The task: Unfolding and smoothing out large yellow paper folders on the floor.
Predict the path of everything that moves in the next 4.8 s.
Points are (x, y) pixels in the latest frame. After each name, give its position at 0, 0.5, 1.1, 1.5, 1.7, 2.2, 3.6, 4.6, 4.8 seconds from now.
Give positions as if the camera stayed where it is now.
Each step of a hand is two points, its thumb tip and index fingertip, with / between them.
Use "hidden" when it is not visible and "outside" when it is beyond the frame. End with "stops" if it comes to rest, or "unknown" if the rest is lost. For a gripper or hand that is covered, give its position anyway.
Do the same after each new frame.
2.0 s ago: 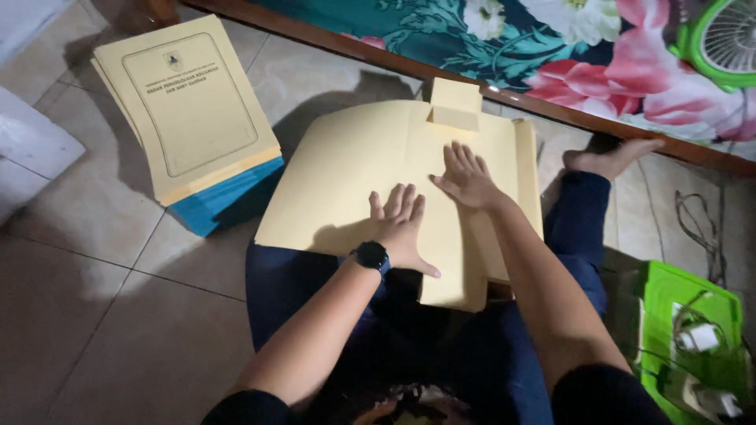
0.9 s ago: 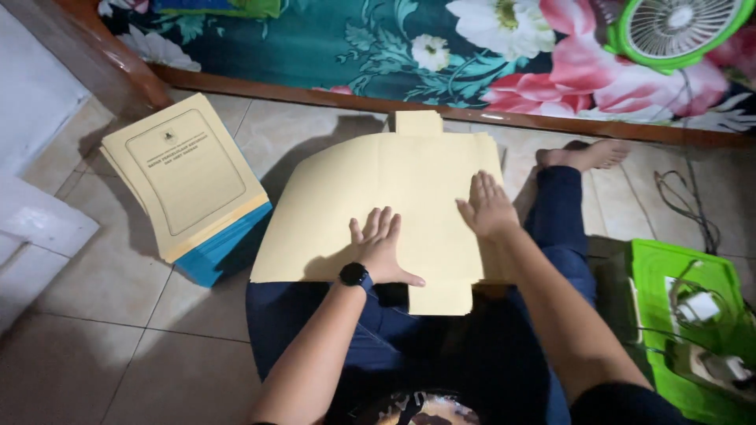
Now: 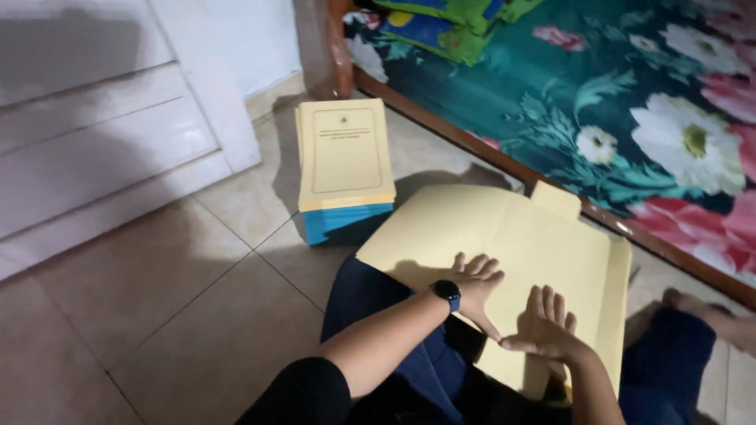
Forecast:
yellow paper folder: (346, 151) (346, 151) (346, 151) (350, 146) (349, 143) (438, 163) (506, 260) (515, 268) (513, 264)
left hand: (495, 340)/(501, 274) (402, 188)/(375, 187) (391, 195)/(393, 197) (394, 179)/(391, 170) (357, 185)/(375, 159) (408, 168)/(426, 146) (389, 256)/(375, 242) (411, 252)/(392, 230) (479, 272)/(482, 248)
right hand: (501, 348)/(537, 289) (507, 341)/(536, 286) (509, 341)/(535, 285) (504, 335)/(534, 285) (504, 335)/(531, 285) (510, 312)/(535, 286) (603, 360)/(609, 352) (615, 378)/(627, 367) (613, 378)/(624, 364)

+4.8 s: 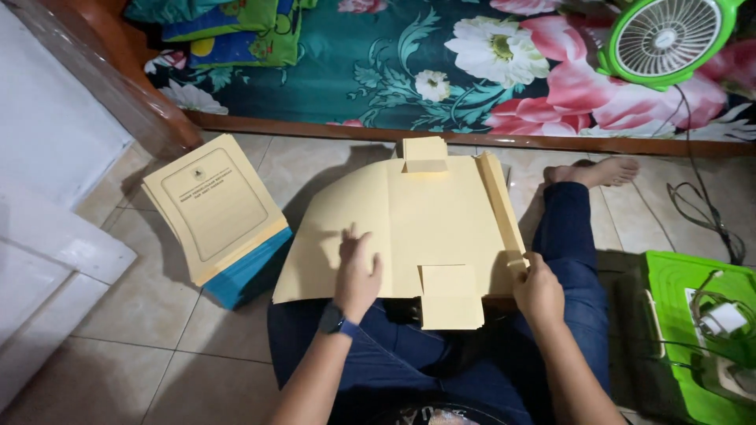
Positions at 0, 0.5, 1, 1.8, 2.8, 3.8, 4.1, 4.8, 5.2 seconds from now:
left hand: (375, 254)/(367, 232) (400, 251)/(392, 231) (392, 256)/(387, 232) (394, 255)/(387, 230) (421, 277)/(393, 235) (396, 277)/(403, 241) (423, 292)/(400, 239) (420, 290)/(396, 240) (414, 275)/(396, 238)
right hand: (522, 277)/(525, 260) (508, 278)/(509, 263) (470, 223)/(485, 200) (469, 272)/(477, 226) (438, 286)/(452, 225) (417, 172)/(425, 151) (463, 205)/(478, 183) (429, 324)/(451, 253) (439, 314)/(465, 249)

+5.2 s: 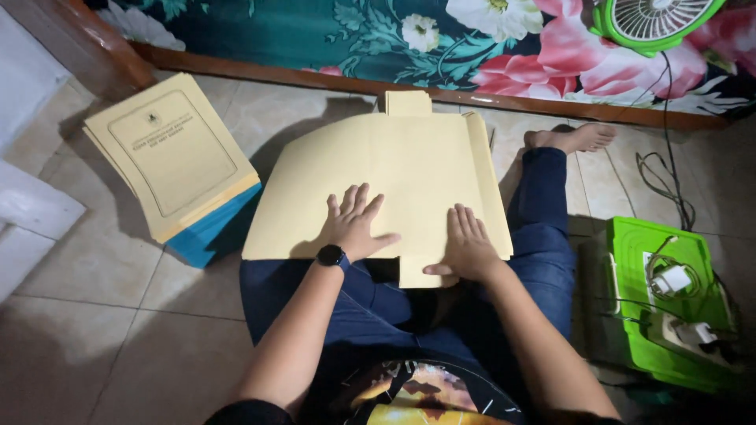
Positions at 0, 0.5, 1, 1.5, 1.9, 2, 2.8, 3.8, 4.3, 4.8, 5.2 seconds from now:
yellow paper folder: (172, 152) (172, 152) (172, 152) (172, 152) (172, 152) (166, 141) (165, 145) (203, 149) (380, 178) (382, 189) (387, 189)
left hand: (399, 236)/(380, 198) (374, 215)/(378, 195) (300, 205)/(302, 201) (253, 175)/(225, 163) (249, 170)/(225, 163) (241, 163)/(232, 165) (253, 164)/(236, 169) (204, 174)/(210, 184) (256, 234)/(259, 251) (254, 242)/(247, 247) (397, 222)/(386, 205)
right hand: (421, 275)/(449, 210) (409, 241)/(430, 207) (419, 224)/(452, 202) (283, 189)/(288, 167) (285, 184)/(290, 166) (284, 186)/(289, 166) (283, 187)/(289, 169) (271, 182)/(276, 168) (490, 238)/(498, 225) (474, 245)/(495, 220) (475, 243)/(497, 220)

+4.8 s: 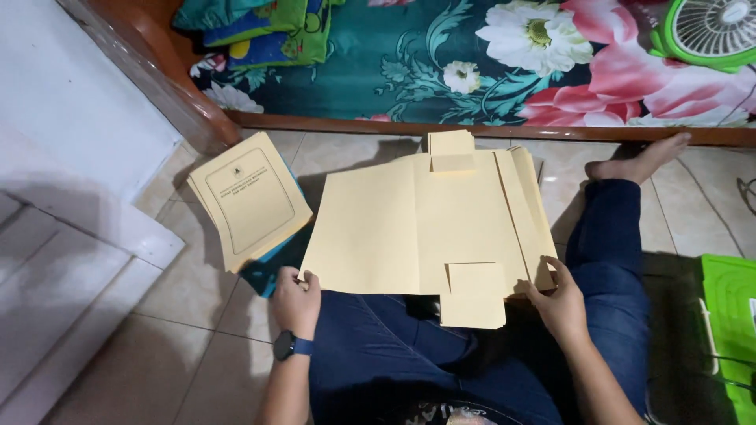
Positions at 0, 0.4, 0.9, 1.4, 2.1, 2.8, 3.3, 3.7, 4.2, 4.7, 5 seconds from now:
yellow paper folder: (425, 227) (431, 226) (441, 221) (441, 225) (428, 227) stops
left hand: (307, 276)/(301, 280) (439, 259)/(429, 242) (437, 297)/(431, 250) (439, 242)/(432, 223) (437, 241)/(425, 220) (435, 241)/(425, 220) (431, 242)/(423, 221) (427, 243)/(420, 222) (426, 241)/(419, 221) (428, 240)/(425, 220) (433, 249)/(429, 223)
right hand: (523, 284)/(547, 259) (526, 282)/(551, 258) (538, 280)/(554, 258) (560, 276)/(561, 265) (519, 246)/(539, 225) (488, 182)/(503, 164) (469, 297)/(483, 232) (450, 316)/(462, 250) (442, 320)/(457, 251) (458, 223)/(467, 197) (433, 169)/(453, 151)

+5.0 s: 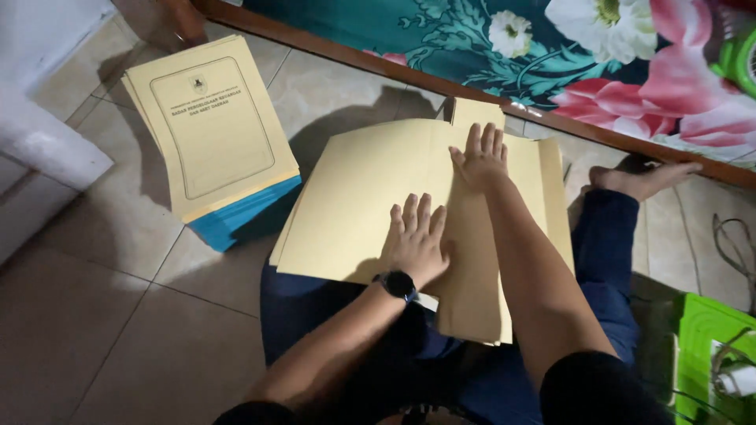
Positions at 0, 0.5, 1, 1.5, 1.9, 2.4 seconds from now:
right hand: (453, 146)/(476, 128) (445, 152)/(461, 127) (506, 241)/(541, 216) (492, 282)/(530, 248) (523, 289)/(555, 270) (506, 267)/(538, 252)

